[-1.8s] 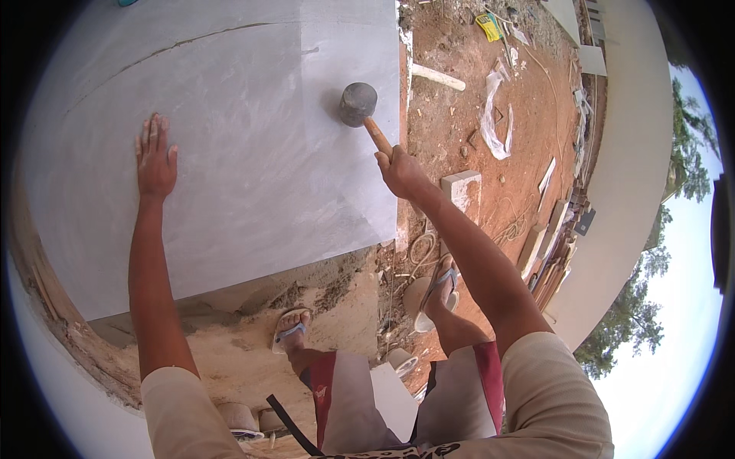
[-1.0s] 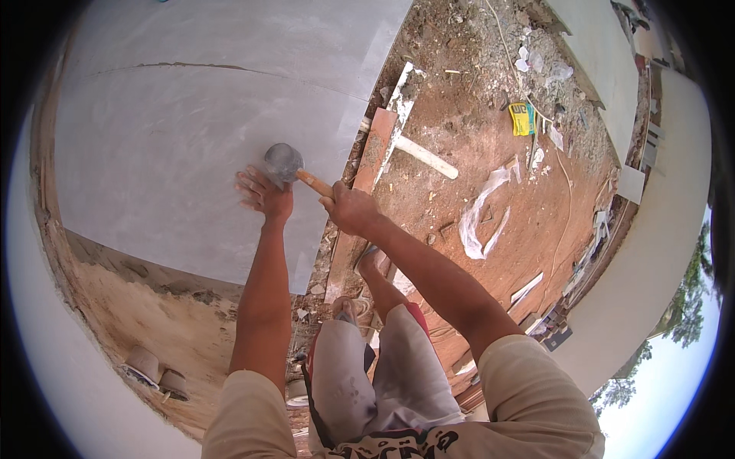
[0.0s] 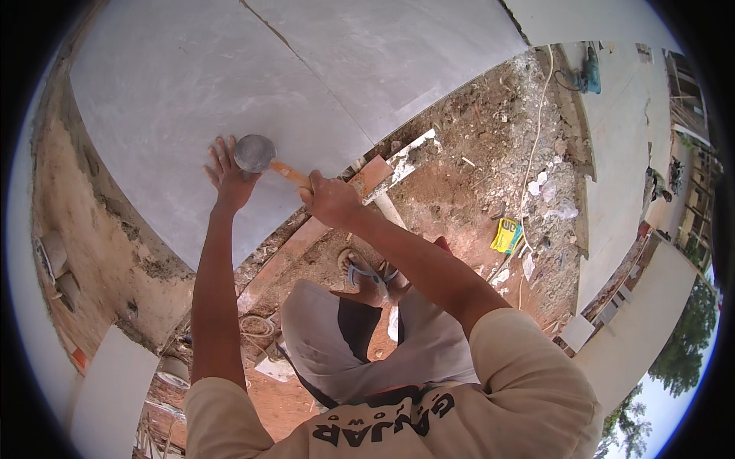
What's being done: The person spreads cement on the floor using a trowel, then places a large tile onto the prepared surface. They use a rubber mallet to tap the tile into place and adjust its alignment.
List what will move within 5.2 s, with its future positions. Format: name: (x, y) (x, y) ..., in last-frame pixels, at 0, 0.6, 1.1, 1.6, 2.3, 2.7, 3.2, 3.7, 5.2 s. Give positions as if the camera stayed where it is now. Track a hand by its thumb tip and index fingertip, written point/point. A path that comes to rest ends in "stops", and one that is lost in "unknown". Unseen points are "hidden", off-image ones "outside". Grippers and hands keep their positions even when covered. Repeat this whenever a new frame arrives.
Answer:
rubber mallet with wooden handle: (273, 164) (310, 150) (299, 30) (322, 9) (264, 44) (225, 100) (167, 251) (149, 277) (221, 55)
left hand: (260, 170)/(231, 137) (285, 153)/(247, 137) (301, 146)/(261, 138) (301, 147)/(262, 140) (304, 147)/(265, 139) (304, 146)/(263, 141) (301, 146)/(265, 141) (301, 148)/(269, 139) (304, 145)/(263, 140)
right hand: (301, 192)/(317, 184) (339, 177)/(352, 169) (320, 103)/(336, 84) (313, 67)/(326, 54) (299, 75)/(318, 59) (246, 112)/(270, 96) (191, 240)/(192, 214) (181, 255)/(181, 228) (245, 64)/(264, 42)

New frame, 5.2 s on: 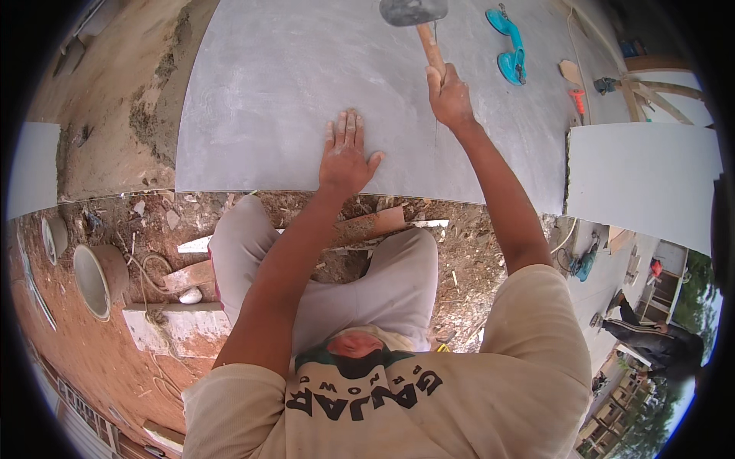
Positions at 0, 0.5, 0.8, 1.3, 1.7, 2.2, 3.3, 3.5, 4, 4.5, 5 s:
rubber mallet with wooden handle: (424, 32) (459, 59) (499, 64) (502, 7) outside outside (246, 26) (201, 30) outside outside (465, 7)
left hand: (381, 151)/(358, 116) (381, 153)/(360, 117) (382, 150)/(362, 115) (404, 117)/(386, 80) unknown
right hand: (435, 54)/(446, 58) (462, 88)/(473, 102) (478, 61)/(485, 66) outside outside outside (278, 62)/(293, 53) (226, 44)/(242, 35) (262, 13)/(281, 8) outside (507, 15)/(520, 16)

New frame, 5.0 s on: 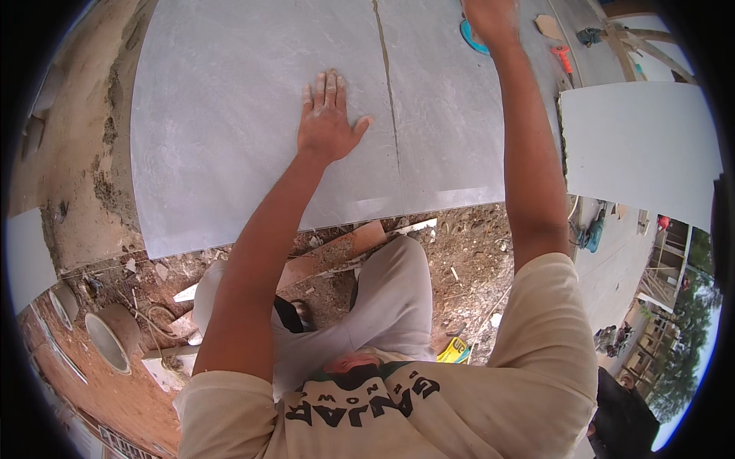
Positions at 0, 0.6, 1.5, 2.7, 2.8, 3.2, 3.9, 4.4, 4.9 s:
rubber mallet with wooden handle: outside (429, 62) (452, 269) (441, 283) (440, 285) (441, 298) (429, 368) (355, 410) (94, 301)
left hand: (368, 116)/(338, 76) (367, 119)/(351, 86) (396, 205)/(397, 175) (234, 324)/(193, 296) (237, 329)/(196, 302) (274, 357)/(244, 332) outside/(182, 444) (157, 425)/(148, 403) (81, 387)/(91, 381)
right hand: outside (452, 128)/(461, 129) (441, 295)/(437, 302) (422, 287)/(422, 299) (420, 286)/(422, 298) (427, 298)/(432, 309) (442, 382)/(450, 382) (368, 416)/(393, 418) (125, 345)/(158, 380)

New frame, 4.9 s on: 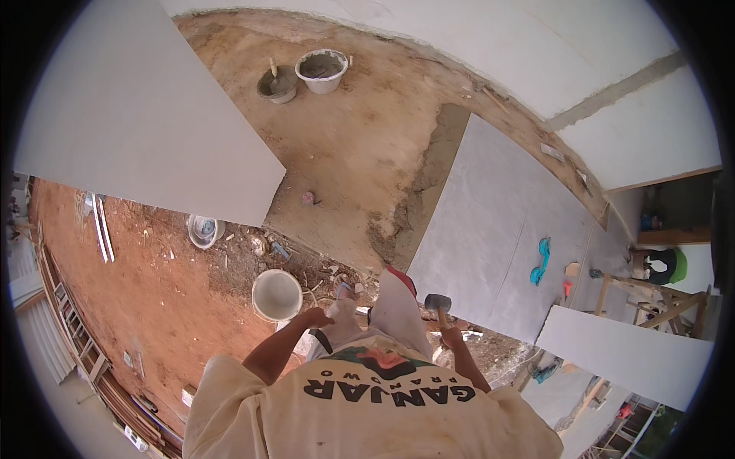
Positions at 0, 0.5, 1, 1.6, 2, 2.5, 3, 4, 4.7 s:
rubber mallet with wooden handle: (440, 311) (422, 241) (421, 138) (381, 107) stops
cement trowel: (276, 76) (276, 76) (276, 76) (276, 76) (278, 78) (333, 70) (412, 69) (391, 260) (390, 255)
left hand: (336, 326)/(322, 323) (331, 275)/(314, 274) (298, 116)/(284, 124) (259, 74)/(247, 80) (269, 66)/(263, 70) (331, 35)/(328, 32) (401, 62)/(409, 58) (444, 142)/(446, 143) (438, 105)/(438, 105)
right hand: (439, 326)/(441, 339) (419, 258)/(425, 270) (425, 151)/(432, 162) (390, 120)/(394, 124) (403, 137)/(406, 140) (409, 134)/(410, 137) (425, 114)/(418, 117) (389, 247)/(383, 250) (378, 246)/(372, 253)

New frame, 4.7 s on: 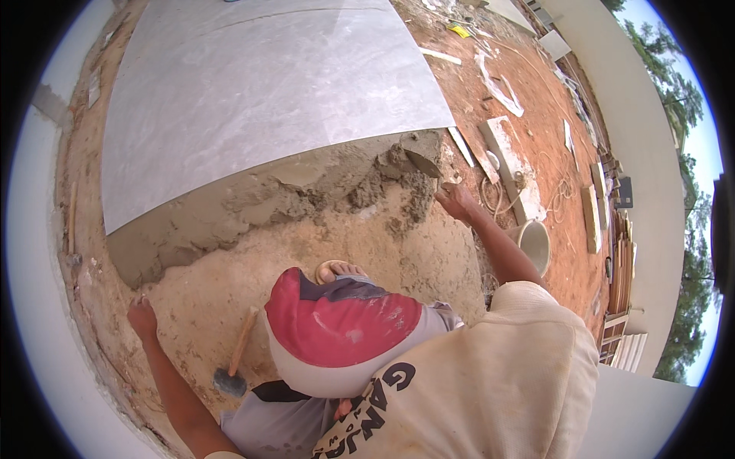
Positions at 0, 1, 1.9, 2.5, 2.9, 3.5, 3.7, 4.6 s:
cement trowel: (428, 169) (409, 146) (406, 153) (406, 148) (388, 148) (325, 178) (318, 188) (319, 155)
left hand: (142, 299)/(141, 299) (139, 314)/(137, 318) (136, 325)/(137, 332) (137, 332)/(138, 338) (134, 331)/(136, 341) (133, 313)/(133, 322) (132, 313)/(132, 322) (139, 344)/(139, 352)
right hand: (439, 192)/(447, 194) (421, 169)/(429, 163) (418, 177)/(424, 171) (425, 168)/(428, 158) (407, 168)/(409, 160) (348, 198)/(349, 181) (355, 207)/(355, 190) (342, 179)/(346, 167)

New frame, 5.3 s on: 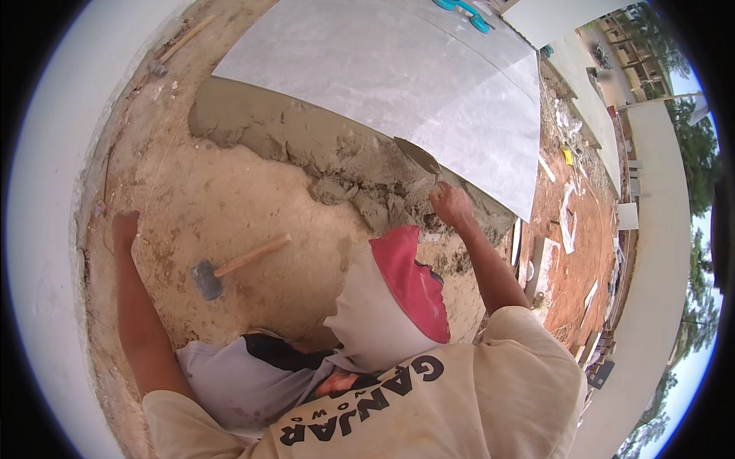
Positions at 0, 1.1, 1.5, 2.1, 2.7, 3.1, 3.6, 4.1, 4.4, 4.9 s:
cement trowel: (423, 161) (397, 151) (374, 146) (362, 128) (349, 108) (340, 111) (329, 114) (313, 108) (290, 125) (268, 134)
left hand: (134, 209)/(130, 216) (122, 234)/(121, 240) (121, 235)/(120, 247) (129, 231)/(125, 235) (138, 203)/(136, 203) (139, 204)/(137, 202) (138, 206)/(134, 214) (140, 204)/(135, 212) (136, 215)/(133, 221) (181, 225)/(173, 218)
right hand: (432, 193)/(440, 182) (411, 174)/(417, 161) (383, 173)/(390, 160) (376, 152)/(383, 142) (362, 128)/(367, 123) (350, 129)/(357, 125) (345, 136)/(352, 135) (331, 125)/(339, 115) (309, 140)/(317, 132) (295, 152)/(299, 153)

